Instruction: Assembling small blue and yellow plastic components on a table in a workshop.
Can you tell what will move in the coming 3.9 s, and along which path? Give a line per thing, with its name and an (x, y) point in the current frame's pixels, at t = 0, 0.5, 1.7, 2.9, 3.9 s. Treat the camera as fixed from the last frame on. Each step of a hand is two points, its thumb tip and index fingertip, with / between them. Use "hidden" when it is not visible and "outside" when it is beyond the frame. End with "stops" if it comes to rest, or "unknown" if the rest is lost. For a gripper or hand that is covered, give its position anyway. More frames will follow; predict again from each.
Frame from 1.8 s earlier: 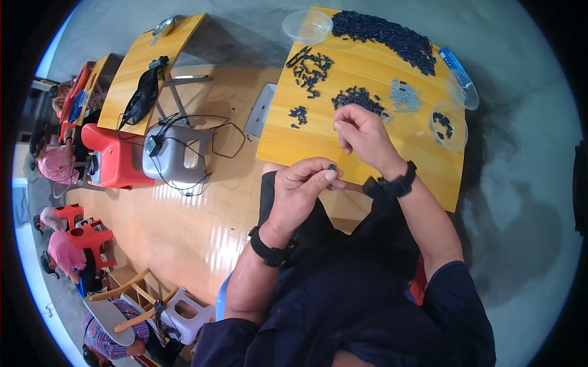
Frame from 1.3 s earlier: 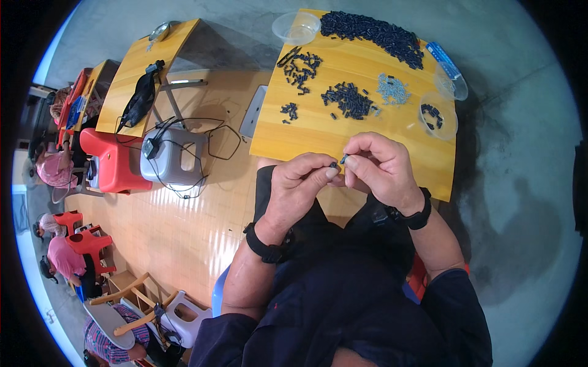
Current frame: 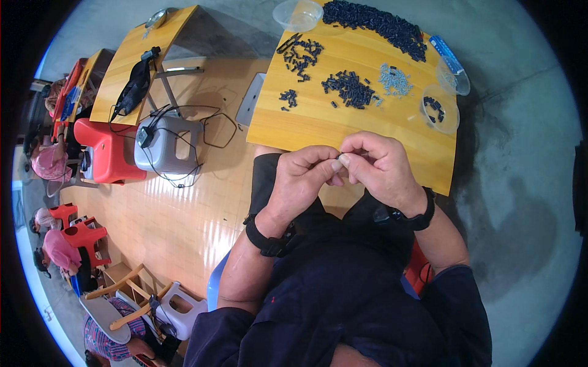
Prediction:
left hand: (339, 163)/(344, 159) (341, 159)/(347, 154) (345, 170)/(352, 161) (339, 167)/(347, 163) (321, 164)/(322, 161)
right hand: (347, 157)/(343, 159) (351, 144)/(346, 153) (345, 142)/(357, 180) (351, 145)/(343, 181) (367, 114)/(370, 118)

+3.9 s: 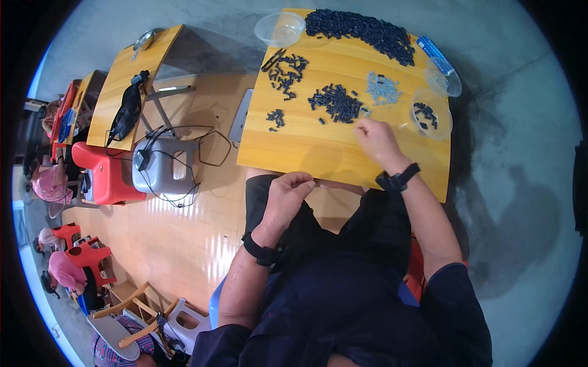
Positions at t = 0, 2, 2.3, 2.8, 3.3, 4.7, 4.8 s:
small dark blue plastic housing: (322, 120) (318, 158) (325, 162) (329, 174) (333, 184) (323, 180) (324, 180)
left hand: (312, 183)/(313, 180) (316, 162)/(320, 157) (325, 169)/(328, 161) (337, 189)/(339, 183) (330, 188)/(334, 181) (323, 186)/(328, 182) (322, 186)/(327, 182)
right hand: (357, 128)/(361, 131) (343, 159)/(334, 170) (339, 160)/(328, 174) (342, 177)/(343, 188) (375, 124)/(378, 126) (376, 138)/(371, 136) (376, 138)/(372, 136)

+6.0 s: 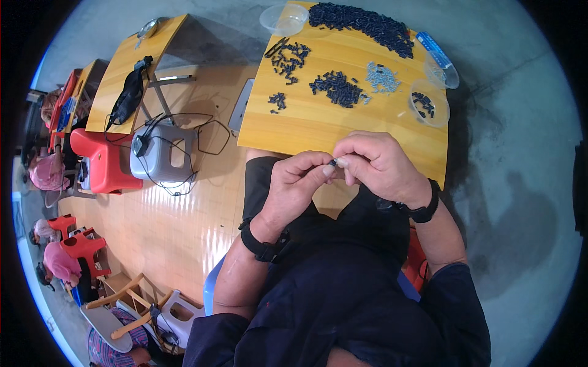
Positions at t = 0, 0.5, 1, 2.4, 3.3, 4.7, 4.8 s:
left hand: (330, 169)/(336, 163) (332, 170)/(337, 166) (330, 168)/(335, 164) (329, 157)/(334, 153) (332, 160)/(336, 155) (332, 163)/(338, 160) (331, 164)/(338, 162)
right hand: (345, 159)/(339, 161) (347, 161)/(338, 161) (342, 160)/(335, 158) (338, 154)/(337, 148) (346, 153)/(343, 148) (339, 163)/(335, 157) (339, 165)/(335, 158)

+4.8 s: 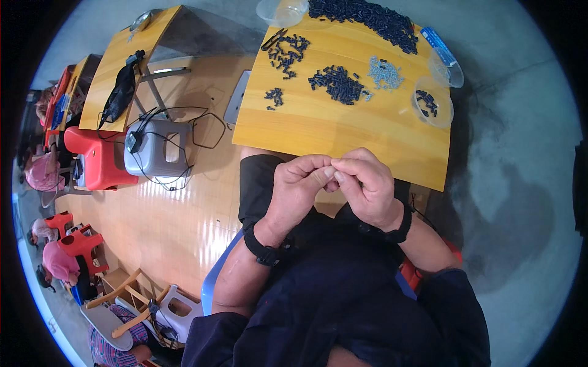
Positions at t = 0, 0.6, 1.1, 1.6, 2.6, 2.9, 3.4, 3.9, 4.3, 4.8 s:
small dark blue plastic housing: hidden (331, 163) (324, 159) (319, 156) (308, 175) (308, 175) (309, 176) (308, 169) (324, 164) (335, 165)
left hand: (331, 169)/(338, 166) (328, 167)/(335, 165) (331, 168)/(336, 168) (317, 161)/(320, 161) (308, 180)/(311, 179) (307, 179)/(311, 179) (309, 180)/(312, 180) (307, 174)/(312, 172) (321, 169)/(327, 163) (334, 171)/(338, 165)
right hand: (340, 171)/(336, 165) (337, 173)/(337, 167) (335, 186)/(334, 178) outside (340, 107)/(341, 103) (337, 100)/(340, 96) (333, 98)/(339, 99) (338, 92)/(340, 96) (348, 126)/(344, 126) (358, 155)/(352, 155)

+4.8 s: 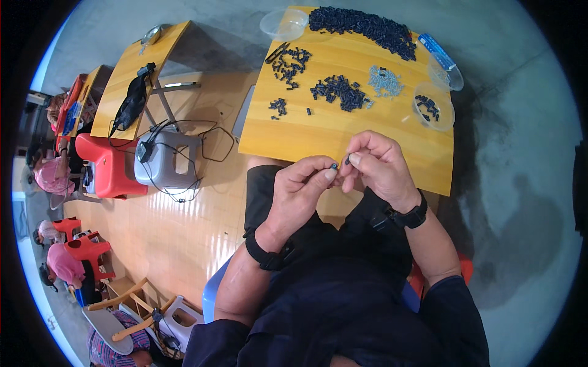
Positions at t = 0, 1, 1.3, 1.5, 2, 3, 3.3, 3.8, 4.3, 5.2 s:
small dark blue plastic housing: (334, 166) (330, 170) (331, 172) (331, 171) (330, 171) (335, 164) (334, 160) (335, 162) (339, 155) (345, 166)
small dark blue plastic insert: (347, 160) (335, 169) (335, 167) (334, 168) hidden hidden (334, 156) (338, 153) (341, 151) hidden
left hand: (333, 173)/(337, 166) (327, 177)/(334, 170) (328, 177)/(333, 171) (329, 178)/(334, 172) (329, 175)/(335, 173) (334, 171)/(339, 163) (333, 169)/(338, 161) (334, 169)/(340, 163) (336, 164)/(340, 156) (341, 174)/(349, 173)
right hand: (356, 155)/(351, 155) (345, 168)/(337, 166) (343, 169)/(336, 165) (343, 168)/(335, 166) (339, 166)/(331, 169) (342, 155)/(338, 159) (342, 149)/(336, 156) (340, 151)/(337, 159) (350, 137)/(346, 152) (343, 144)/(354, 184)

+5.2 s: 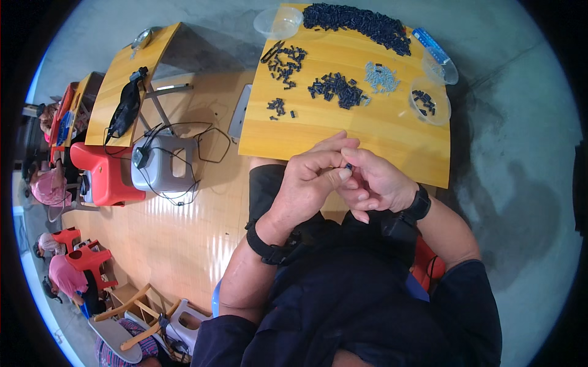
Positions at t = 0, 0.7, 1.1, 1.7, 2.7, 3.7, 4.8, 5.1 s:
small dark blue plastic housing: (293, 114) (293, 114) (293, 114) (293, 114) hidden hidden (329, 140) (332, 138)
left hand: (346, 174)/(353, 172) (341, 178)/(351, 171) (340, 171)/(346, 169) (340, 170)/(344, 166) (305, 113)/(298, 113) (307, 128)/(306, 130) (331, 145)/(330, 141) (332, 142)/(332, 138)
right hand: (346, 144)/(358, 183) (337, 160)/(348, 184) (343, 151)/(342, 181) (352, 148)/(339, 174) (431, 96)/(427, 98) (370, 107)/(373, 108) (366, 121)/(369, 121) (363, 117)/(366, 118)

